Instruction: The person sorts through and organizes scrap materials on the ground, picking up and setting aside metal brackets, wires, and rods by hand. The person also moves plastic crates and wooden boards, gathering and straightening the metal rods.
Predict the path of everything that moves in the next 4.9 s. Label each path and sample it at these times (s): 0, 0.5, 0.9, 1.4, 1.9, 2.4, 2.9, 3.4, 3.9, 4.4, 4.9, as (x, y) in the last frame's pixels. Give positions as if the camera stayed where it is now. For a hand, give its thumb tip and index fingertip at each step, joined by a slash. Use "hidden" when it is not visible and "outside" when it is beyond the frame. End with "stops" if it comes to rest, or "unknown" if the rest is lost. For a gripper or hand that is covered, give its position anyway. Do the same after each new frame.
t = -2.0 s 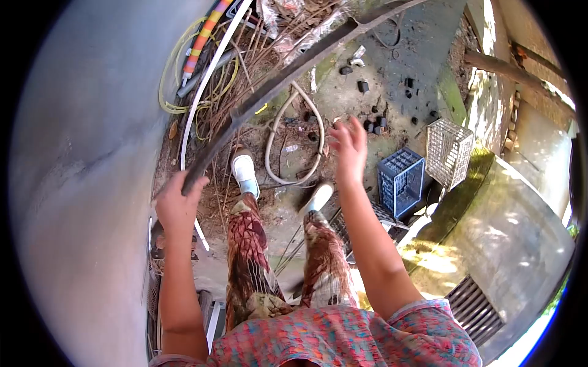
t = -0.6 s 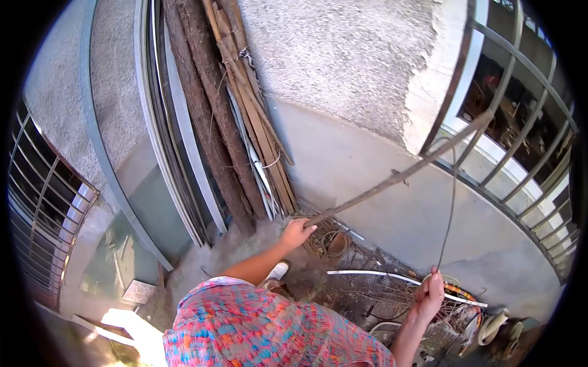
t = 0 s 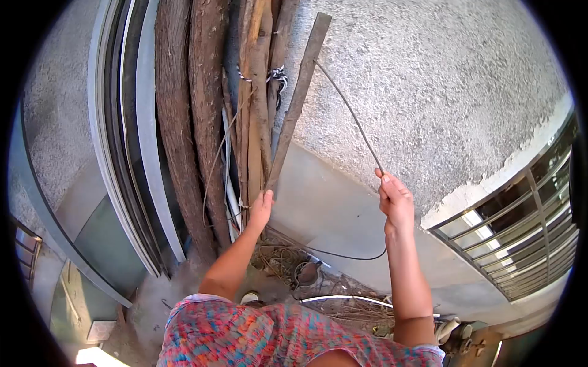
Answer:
wooden slat with attached wire bow: (283, 151) (281, 147) (287, 149) (302, 160) (295, 154) (280, 143) (276, 169) (266, 150) (270, 144) (286, 151) (280, 162)
left hand: (270, 193)/(270, 197) (258, 180)/(257, 184) (260, 183)/(257, 182) (274, 186)/(265, 186) (272, 188)/(267, 186) (258, 171)/(251, 171) (259, 195)/(254, 196) (250, 177)/(245, 180) (252, 170)/(246, 173) (265, 180)/(259, 184) (254, 184)/(256, 181)
right hand: (384, 178)/(377, 174) (357, 152)/(351, 150) (356, 147)/(349, 147) (376, 172)/(375, 162) (366, 172)/(366, 163) (340, 153)/(339, 146) (323, 194)/(322, 188) (333, 172)/(332, 165) (340, 149)/(338, 144) (359, 154)/(356, 148) (351, 167)/(349, 162)

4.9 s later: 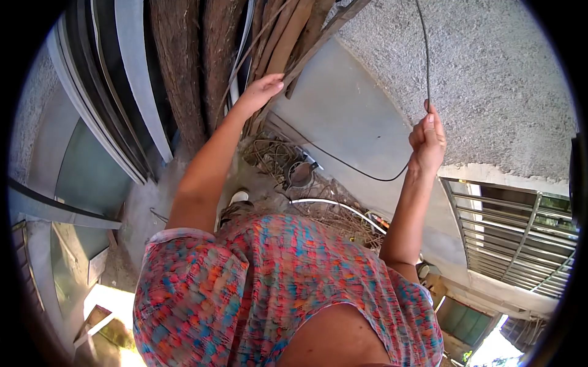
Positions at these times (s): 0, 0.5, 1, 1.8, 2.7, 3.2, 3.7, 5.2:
wooden slat with attached wire bow: (305, 57) (311, 64) (330, 59) (330, 37) (317, 43) (284, 49) stops
left hand: (281, 84)/(282, 78) (290, 89)/(289, 91) (304, 88)/(299, 88) (314, 74)/(309, 76) (301, 80)/(295, 79) (278, 143)/(270, 131) (401, 129)/(421, 112) (390, 249)/(391, 241)
right hand: (430, 114)/(425, 103) (425, 122)/(421, 111) (438, 131)/(435, 119) (461, 84)/(456, 75) (420, 83)/(415, 77) (415, 174)/(425, 170) (291, 304)/(288, 303) (337, 318)/(333, 317)

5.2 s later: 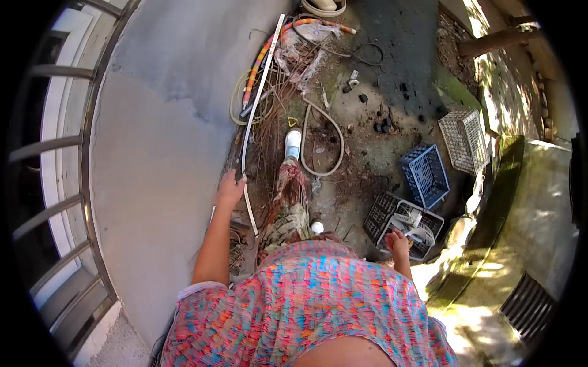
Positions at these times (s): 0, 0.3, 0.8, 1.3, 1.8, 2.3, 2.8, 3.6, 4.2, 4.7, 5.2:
long white plastic strip: (254, 106) (254, 128) (258, 122) (243, 142) (131, 258) (201, 351) outside outside (208, 363) (186, 342) (181, 327)
left hand: (244, 179)/(234, 170) (253, 106)/(248, 105) (263, 91)/(256, 90) (247, 106)/(241, 108) (134, 323)/(131, 310) outside outside outside outside outside outside
right hand: (391, 232)/(390, 229) (358, 164)/(357, 164) (329, 158)/(327, 160) (353, 159)/(350, 159) (393, 192)/(389, 187) (293, 307)/(269, 300) (238, 359)/(233, 360) (217, 334)/(215, 330) (212, 335)/(210, 329) (227, 323)/(225, 318) (222, 326)/(220, 320)

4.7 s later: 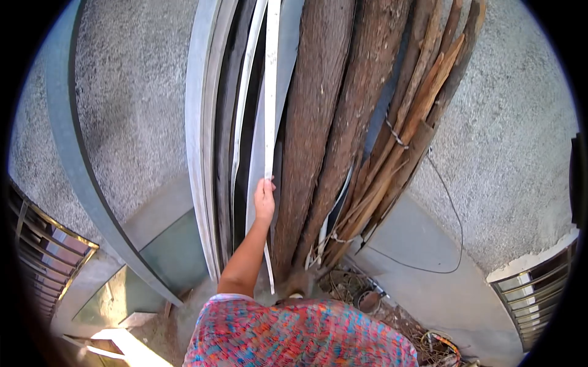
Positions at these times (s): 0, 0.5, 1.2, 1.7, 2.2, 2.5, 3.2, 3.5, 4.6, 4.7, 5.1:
long white plastic strip: (269, 151) (284, 155) hidden hidden hidden hidden hidden hidden hidden hidden hidden
left hand: (267, 180)/(273, 180) (281, 171)/(282, 169) (278, 262)/(275, 265) (367, 312)/(362, 312) (430, 342)/(426, 340) (444, 351)/(441, 350) (410, 366)/(406, 366) (408, 366)/(404, 366) (411, 362)/(407, 363) stops
right hand: (375, 325)/(376, 322) (376, 319)/(377, 317) outside outside outside outside (422, 366)/(419, 366) (426, 361)/(424, 362) (434, 353)/(430, 353) stops

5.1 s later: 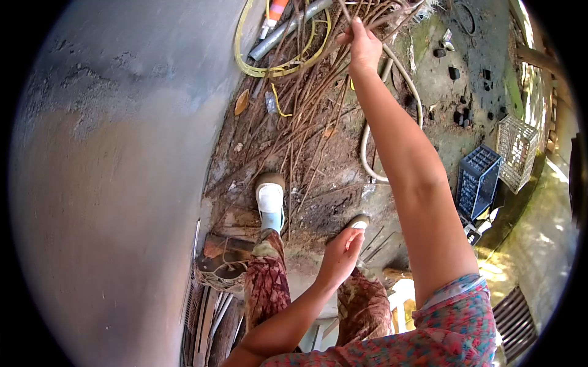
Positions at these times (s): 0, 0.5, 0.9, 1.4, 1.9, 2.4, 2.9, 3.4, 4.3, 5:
bent rusty metal rod: (351, 20) (364, 25) (353, 16) (417, 137) (304, 215) (305, 221) (307, 217) (309, 217) (313, 218) (353, 236)
hooked rusty metal rod: hidden hidden hidden hidden (284, 91) (288, 80) (322, 113) (328, 95) (363, 140) (443, 161)
left hand: (362, 236)/(363, 234) (363, 237)/(364, 234) (364, 237)/(365, 234) (310, 216)/(327, 201) (303, 217)/(322, 214) (305, 224)/(327, 221) (309, 223)/(333, 221) unknown
right hand: (356, 20)/(349, 30) (363, 34)/(353, 37) (355, 22)/(341, 19) (405, 179)/(385, 164) (346, 143)/(344, 129) (288, 88)/(302, 83) (322, 119)/(333, 115) (342, 93)/(368, 99) (381, 149)/(386, 140) (437, 162)/(434, 151)

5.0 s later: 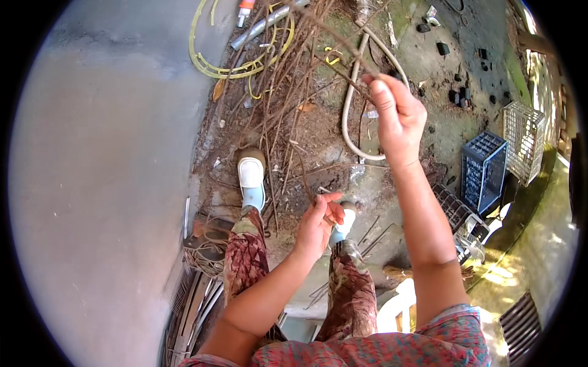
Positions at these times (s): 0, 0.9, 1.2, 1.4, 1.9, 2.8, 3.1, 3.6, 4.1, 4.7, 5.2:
bent rusty metal rod: (311, 196) (348, 234) (404, 287) (407, 329) outside (193, 309) (193, 305) (199, 277) (206, 283) stops
hooked rusty metal rod: (366, 70) (446, 216) (414, 290) (416, 332) outside (194, 312) (194, 308) (200, 279) stops
left hand: (318, 198)/(339, 197) (366, 238)/(377, 221) (416, 294)/(423, 274) (422, 328)/(432, 322) outside (196, 317)/(204, 322) (195, 310)/(202, 315) (201, 281)/(205, 281) (233, 288)/(230, 285) (293, 283)/(301, 278) (283, 275)/(290, 270)
right hand: (372, 84)/(372, 78) (452, 235)/(440, 215) (424, 305)/(417, 288) (441, 338)/(437, 322) (378, 336)/(371, 322) (231, 262)/(227, 251) (231, 254)/(230, 247) (228, 255)/(228, 249) (260, 244)/(262, 238) (272, 182)/(280, 178) (247, 197)/(247, 190)

